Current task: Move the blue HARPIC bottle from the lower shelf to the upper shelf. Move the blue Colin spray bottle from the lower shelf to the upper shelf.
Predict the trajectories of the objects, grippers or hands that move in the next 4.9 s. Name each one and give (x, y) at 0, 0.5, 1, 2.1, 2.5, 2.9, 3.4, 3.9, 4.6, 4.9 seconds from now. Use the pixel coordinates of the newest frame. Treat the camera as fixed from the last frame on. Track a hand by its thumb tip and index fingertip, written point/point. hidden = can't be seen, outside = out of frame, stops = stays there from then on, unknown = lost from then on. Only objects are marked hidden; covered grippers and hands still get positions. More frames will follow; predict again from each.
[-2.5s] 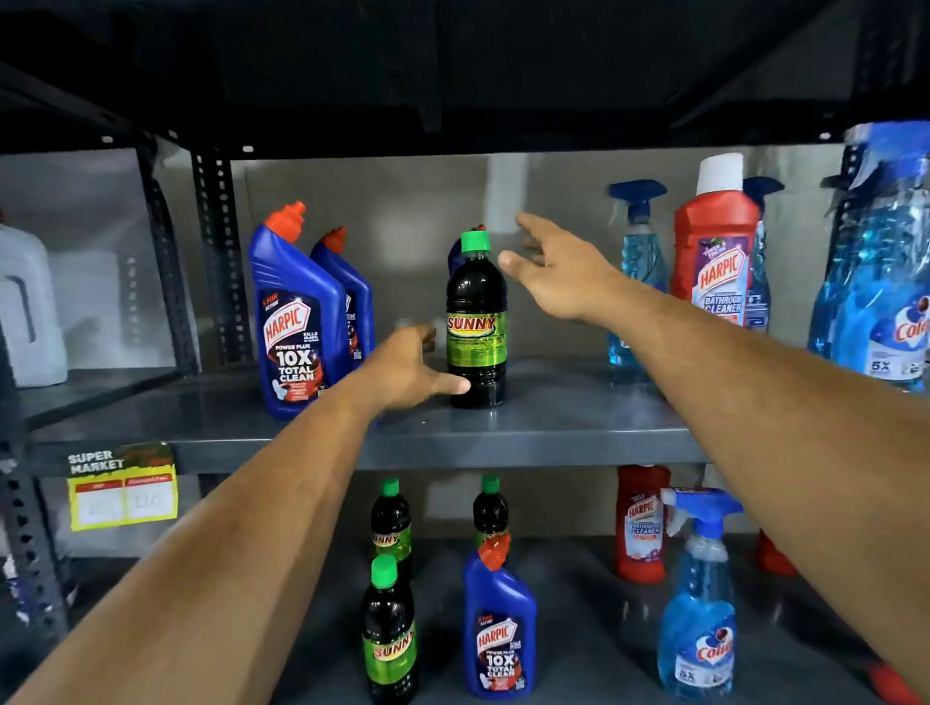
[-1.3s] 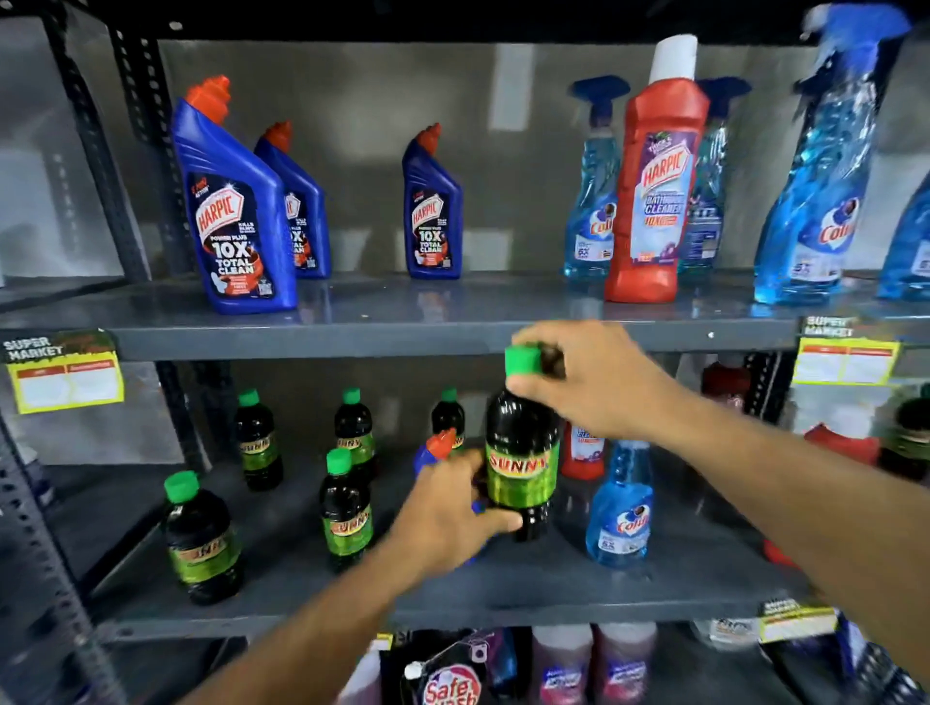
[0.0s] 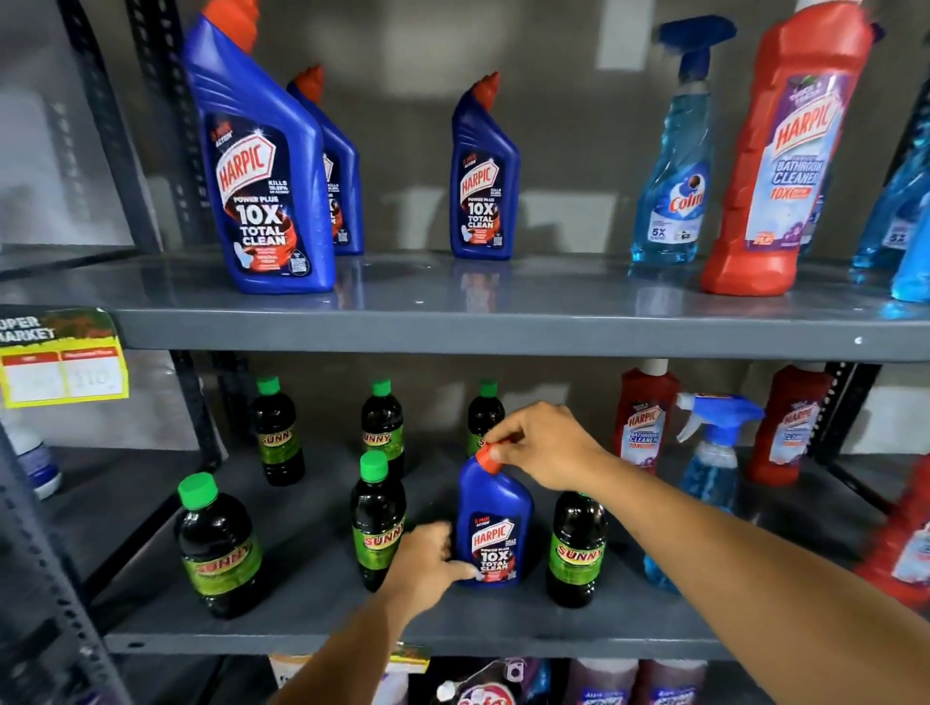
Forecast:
dark SUNNY bottle with green cap: (578, 544) (578, 544) (578, 544) (555, 540) (476, 539) (503, 530) stops
blue HARPIC bottle with orange cap: (493, 520) (568, 367) (499, 169) stops
blue Colin spray bottle: (705, 487) (705, 487) (705, 487) (705, 487) (705, 487) (705, 487) (719, 510) (884, 452) (721, 129) (709, 136)
left hand: (476, 589)/(473, 551) (512, 489)/(520, 429) (457, 251)/(459, 209) (553, 593)/(540, 557) (473, 592)/(464, 567) (619, 634)/(586, 579) (697, 555)/(681, 514) (752, 530)/(768, 474) (676, 193)/(683, 167) (669, 211)/(671, 175)
right hand: (492, 452)/(485, 440) (591, 154)/(581, 129) outside/(509, 2) (558, 489)/(553, 463) (471, 489)/(469, 456) (663, 451)/(654, 413) (747, 412)/(713, 388) (875, 266)/(840, 230) outside outside

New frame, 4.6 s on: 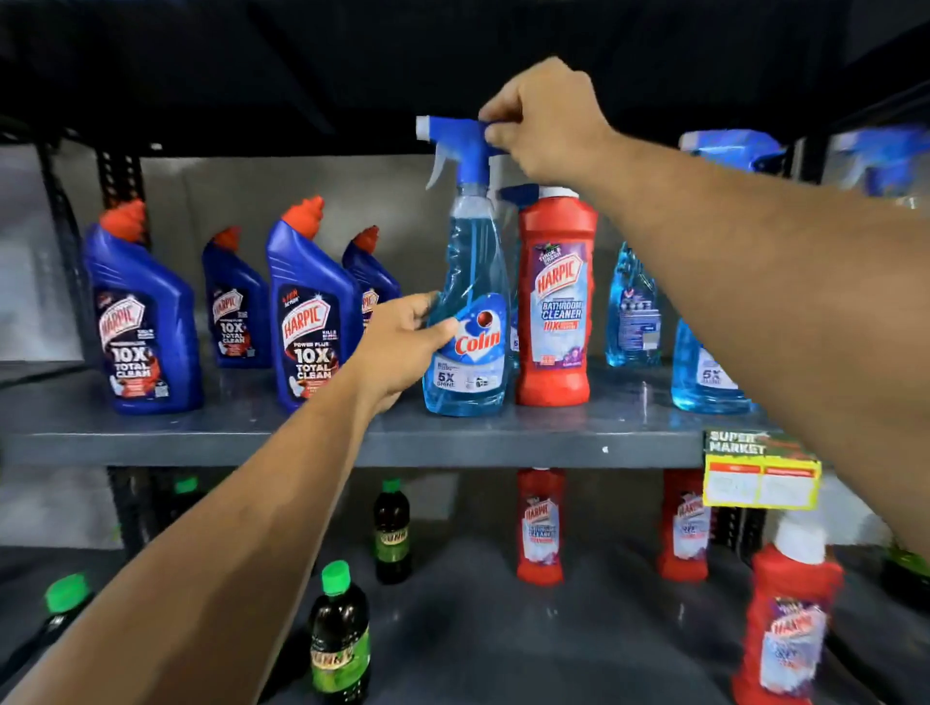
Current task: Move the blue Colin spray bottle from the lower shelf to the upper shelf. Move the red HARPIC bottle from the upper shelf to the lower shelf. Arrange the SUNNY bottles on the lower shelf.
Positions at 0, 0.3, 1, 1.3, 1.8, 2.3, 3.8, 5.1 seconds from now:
red HARPIC bottle with white cap: (555, 294) (555, 295) (599, 293) (587, 542) (562, 630) stops
left hand: (456, 329)/(466, 308) (453, 343)/(462, 313) (620, 429)/(588, 358) (620, 697)/(593, 581) outside/(560, 648) (524, 520)/(515, 481) (397, 374)/(383, 328) (211, 690)/(243, 641)
right hand: (491, 128)/(482, 114) (512, 181)/(529, 147) (577, 123)/(583, 122) (556, 419)/(554, 363) (553, 564)/(550, 527) (566, 397)/(566, 402) (517, 360)/(530, 306) (259, 688)/(293, 618)

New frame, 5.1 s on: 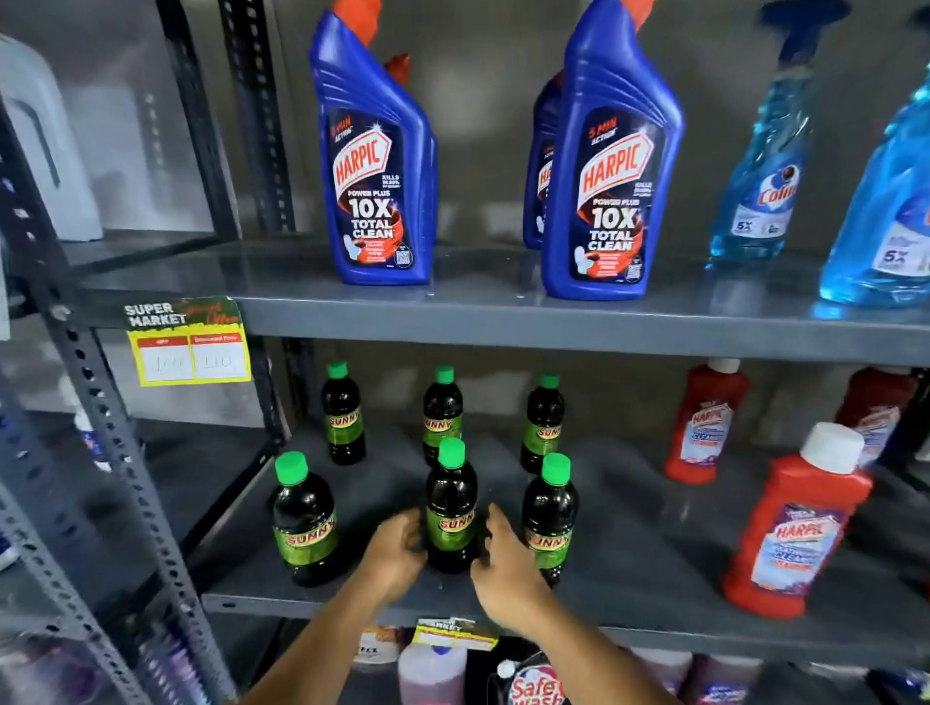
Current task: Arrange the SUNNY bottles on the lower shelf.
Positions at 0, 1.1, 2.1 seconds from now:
dark SUNNY bottle with green cap: (450, 509) (422, 524) (422, 524)
left hand: (424, 559)/(443, 519) (507, 613)/(504, 545) (278, 589)/(288, 535)
right hand: (479, 562)/(489, 502) (565, 597)/(562, 541) (327, 576)/(332, 515)

